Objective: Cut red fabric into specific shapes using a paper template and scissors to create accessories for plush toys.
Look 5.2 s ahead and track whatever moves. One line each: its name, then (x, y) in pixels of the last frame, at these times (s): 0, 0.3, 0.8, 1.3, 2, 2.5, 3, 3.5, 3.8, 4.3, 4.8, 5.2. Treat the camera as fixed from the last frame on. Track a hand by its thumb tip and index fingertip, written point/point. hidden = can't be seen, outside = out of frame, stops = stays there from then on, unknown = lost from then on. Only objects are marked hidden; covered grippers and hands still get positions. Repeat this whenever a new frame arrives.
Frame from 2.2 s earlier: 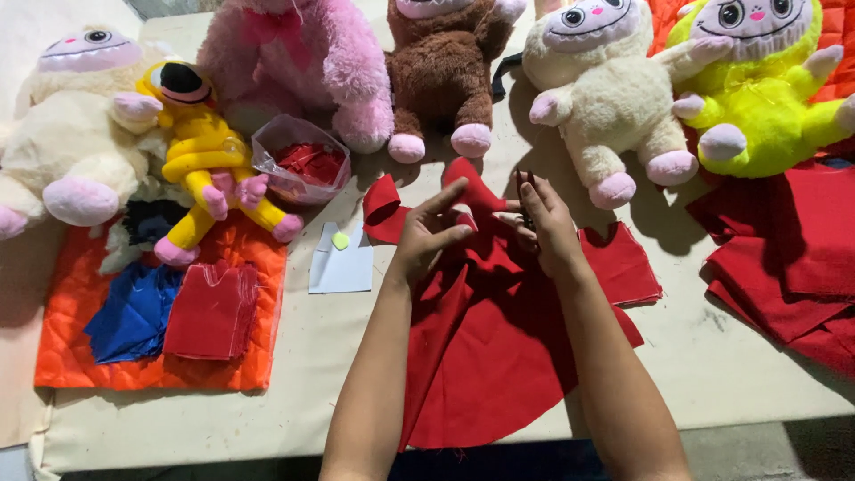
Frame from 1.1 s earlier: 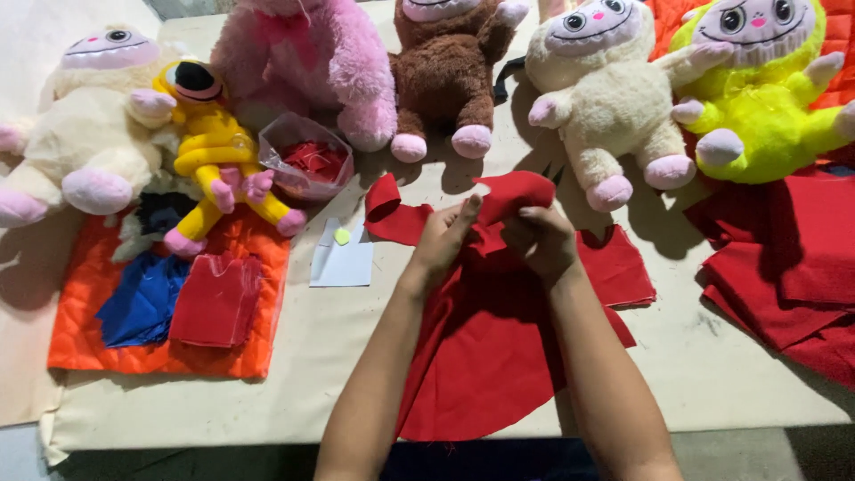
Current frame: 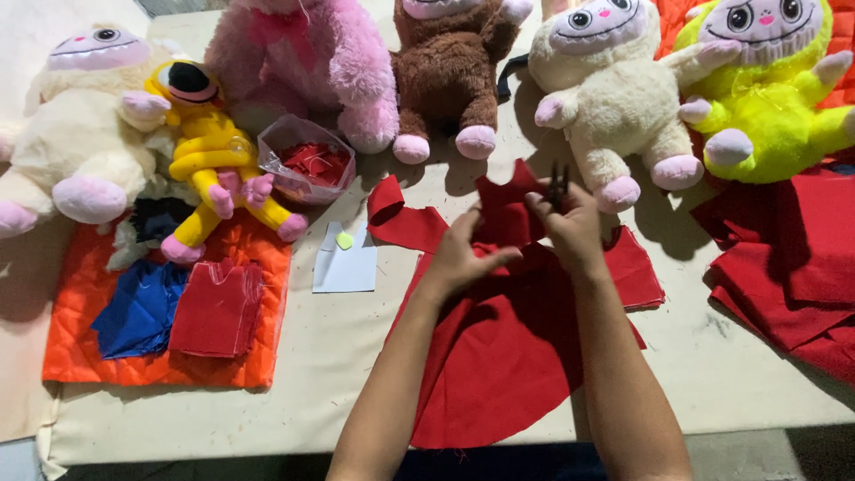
large red fabric sheet: (492, 341) (490, 330) (468, 329) (470, 327) (469, 327) (480, 317) (497, 300) (500, 307) (493, 315) (486, 317) (478, 335) (465, 323)
red vest-shaped fabric cutout: (510, 207) (585, 206) (617, 264) (620, 264) (615, 269) (605, 273) stops
thread snips: (558, 190) (639, 186) (649, 241) (648, 245) (651, 244) (570, 248) (578, 195) (635, 184) (617, 187) (586, 206) (572, 223) (569, 233)
left hand: (530, 261)/(501, 218) (495, 267)/(505, 264) (461, 253)/(472, 264) (464, 249)/(473, 260) (464, 249)/(472, 260) (479, 241)/(493, 230) (426, 209)/(398, 189) (406, 217)/(420, 190) (404, 211)/(416, 213) (500, 276)/(485, 225) (491, 333)/(458, 257) (465, 317)/(417, 235)
right hand: (529, 195)/(536, 184) (603, 193)/(613, 191) (626, 257)/(646, 265) (629, 262)/(634, 267) (619, 245)/(636, 228) (547, 245)/(553, 226) (548, 216)/(557, 205) (586, 198)/(598, 173) (574, 201)/(583, 180) (566, 213)/(571, 196) (557, 238)/(564, 232) (544, 228)/(558, 231)

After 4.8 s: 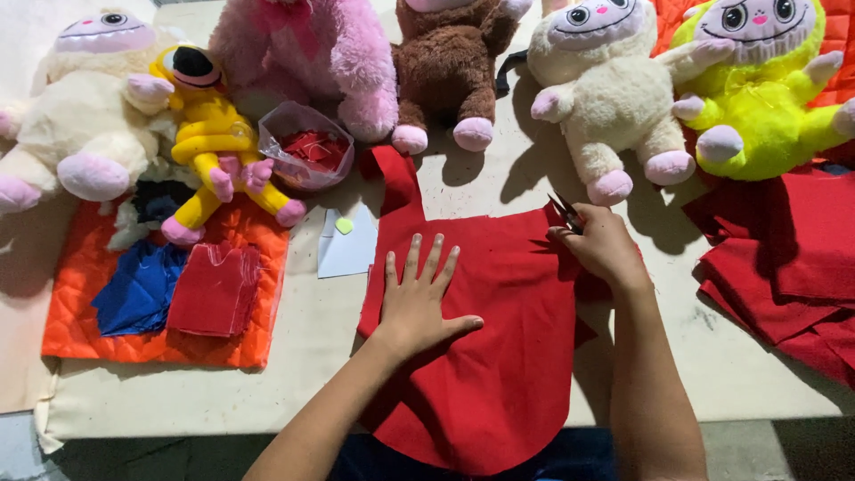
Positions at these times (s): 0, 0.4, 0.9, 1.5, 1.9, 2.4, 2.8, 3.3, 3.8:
large red fabric sheet: (474, 327) (461, 315) stops
thread snips: (568, 215) (564, 224) (583, 219) (512, 283) (531, 249) (531, 249) (531, 249) (531, 249) (516, 252)
left hand: (487, 325)/(455, 250) (462, 309)/(415, 228) (458, 315)/(413, 227) (461, 284)/(428, 217) (369, 235)/(374, 196) (355, 237)/(353, 193) (345, 237)/(343, 194) (404, 236)/(374, 190) (457, 266)/(413, 207)
right hand: (554, 233)/(560, 228) (540, 223)/(554, 226) (566, 234)/(569, 222) (517, 312)/(519, 281) (433, 266)/(436, 220) (446, 226)/(457, 183) (433, 209)/(445, 176) (450, 224)/(457, 179) (550, 271)/(543, 255)

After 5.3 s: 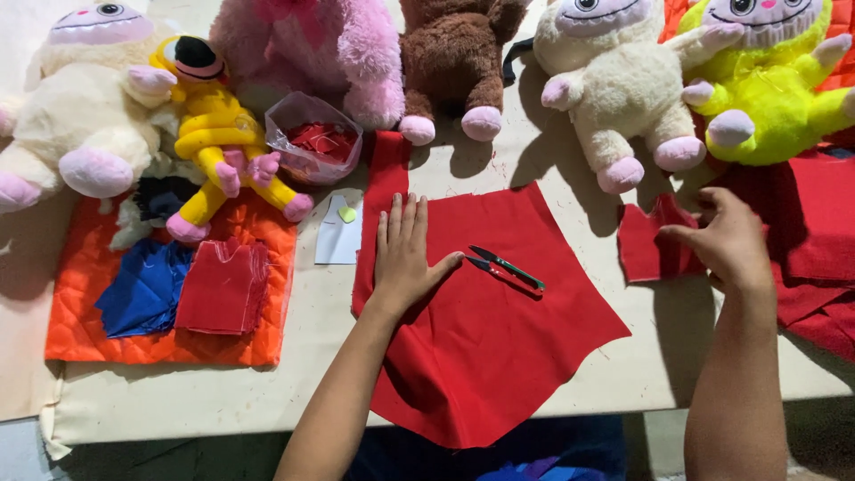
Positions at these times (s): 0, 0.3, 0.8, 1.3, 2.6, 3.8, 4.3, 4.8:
white paper template: (338, 232) (338, 232) (338, 232) (338, 232) (334, 222) (512, 227) (504, 227) (520, 223)
yellow tailor's chalk: (347, 214) (347, 214) (347, 214) (347, 214) (339, 219) hidden (502, 223) (572, 178)
right hand: (659, 232)/(693, 196) (671, 216)/(689, 205) (615, 227)/(649, 193) (516, 214)/(523, 183) (533, 197)/(544, 174) (533, 224)/(536, 206) (511, 227)/(501, 214) (585, 175)/(575, 174)

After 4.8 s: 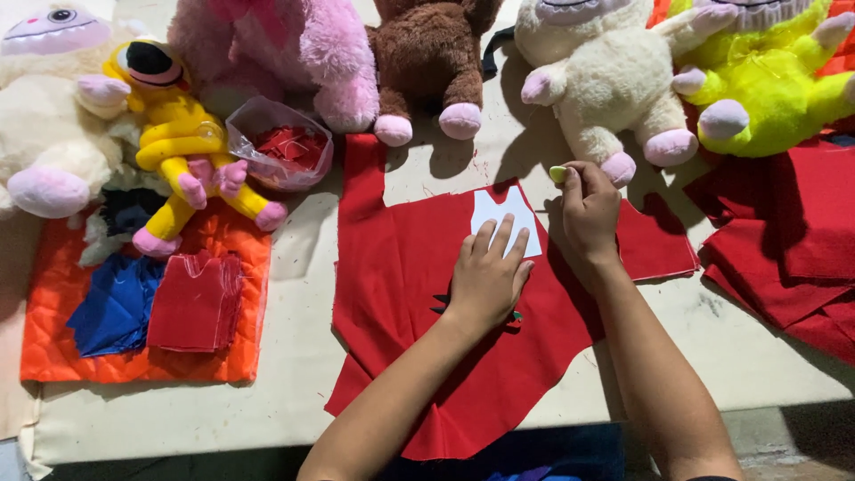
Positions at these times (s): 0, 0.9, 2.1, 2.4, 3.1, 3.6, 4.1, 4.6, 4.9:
yellow tailor's chalk: (558, 174) (558, 176) (554, 177) (552, 179) (549, 181) (532, 198) (531, 201) (522, 192) (519, 187)
left hand: (531, 263)/(524, 233) (525, 255)/(528, 228) (525, 248)/(527, 225) (524, 250)/(528, 227) (525, 244)/(527, 225) (523, 237)/(518, 210) stops
right hand: (573, 169)/(562, 168) (572, 170)/(560, 169) (561, 175)/(557, 173) (559, 178)/(556, 174) (556, 178)/(554, 175) (535, 196)/(534, 187) (532, 196)/(529, 191) (529, 190)/(530, 186) (520, 183)/(524, 178)

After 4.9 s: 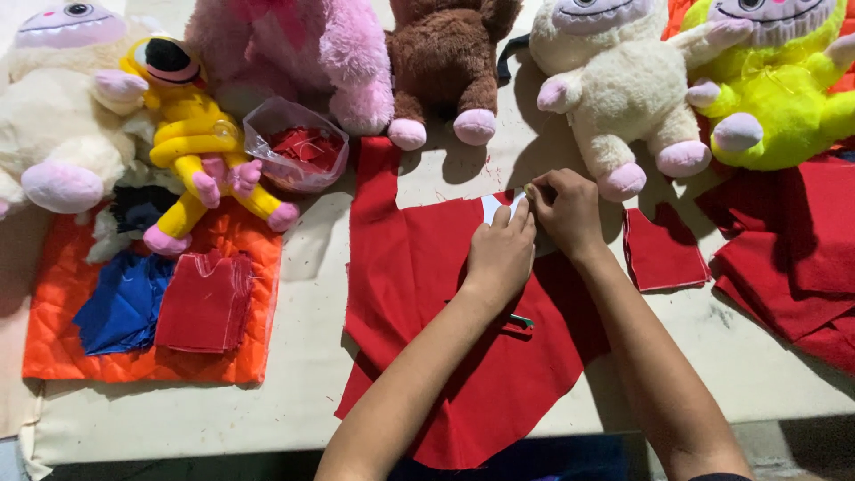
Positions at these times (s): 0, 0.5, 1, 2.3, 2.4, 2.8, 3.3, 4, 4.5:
yellow tailor's chalk: (530, 192) (543, 180) (553, 211) (553, 231) (556, 241) (560, 246) (566, 233) (521, 198) hidden
left hand: (529, 244)/(530, 217) (530, 240)/(533, 213) (538, 243)/(534, 214) (536, 243)/(535, 218) (536, 242)/(534, 216) (535, 242)/(534, 218) (536, 242)/(535, 217) (519, 261)/(520, 257) (516, 264)/(512, 263)
right hand: (532, 188)/(536, 183) (544, 179)/(543, 172) (560, 206)/(558, 196) (561, 233)/(555, 225) (561, 238)/(556, 231) (566, 250)/(559, 244) (574, 232)/(569, 222) (531, 193)/(525, 191) (523, 198)/(519, 199)

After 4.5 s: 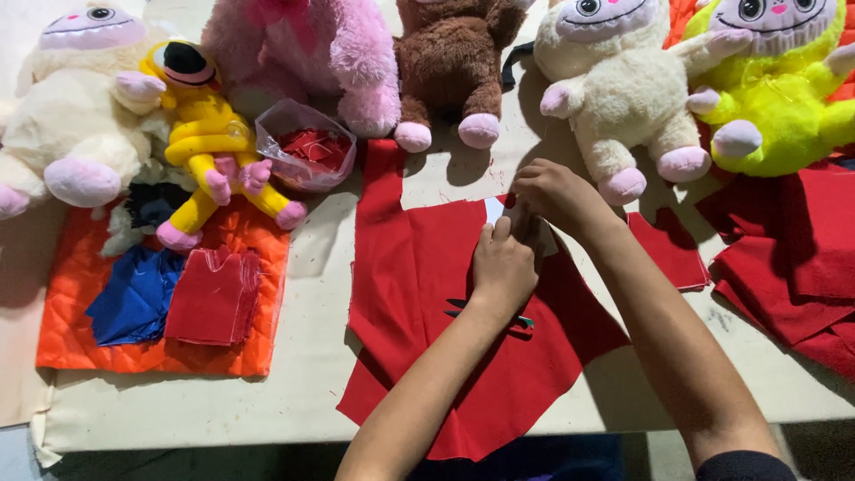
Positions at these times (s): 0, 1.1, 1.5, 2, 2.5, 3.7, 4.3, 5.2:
yellow tailor's chalk: hidden hidden hidden hidden hidden (563, 196) (573, 245) hidden
left hand: (520, 263)/(516, 263) (526, 258)/(513, 248) (543, 248)/(533, 235) (543, 249)/(534, 235) (539, 258)/(532, 236) (535, 242)/(541, 218) (530, 247)/(538, 224) (527, 244)/(540, 224)
right hand: (527, 198)/(523, 199) (515, 192)/(509, 199) (525, 196)/(528, 210) (512, 207)/(514, 210) (518, 201)/(516, 204) (573, 196)/(566, 183) (584, 250)/(577, 245) (561, 255)/(558, 261)

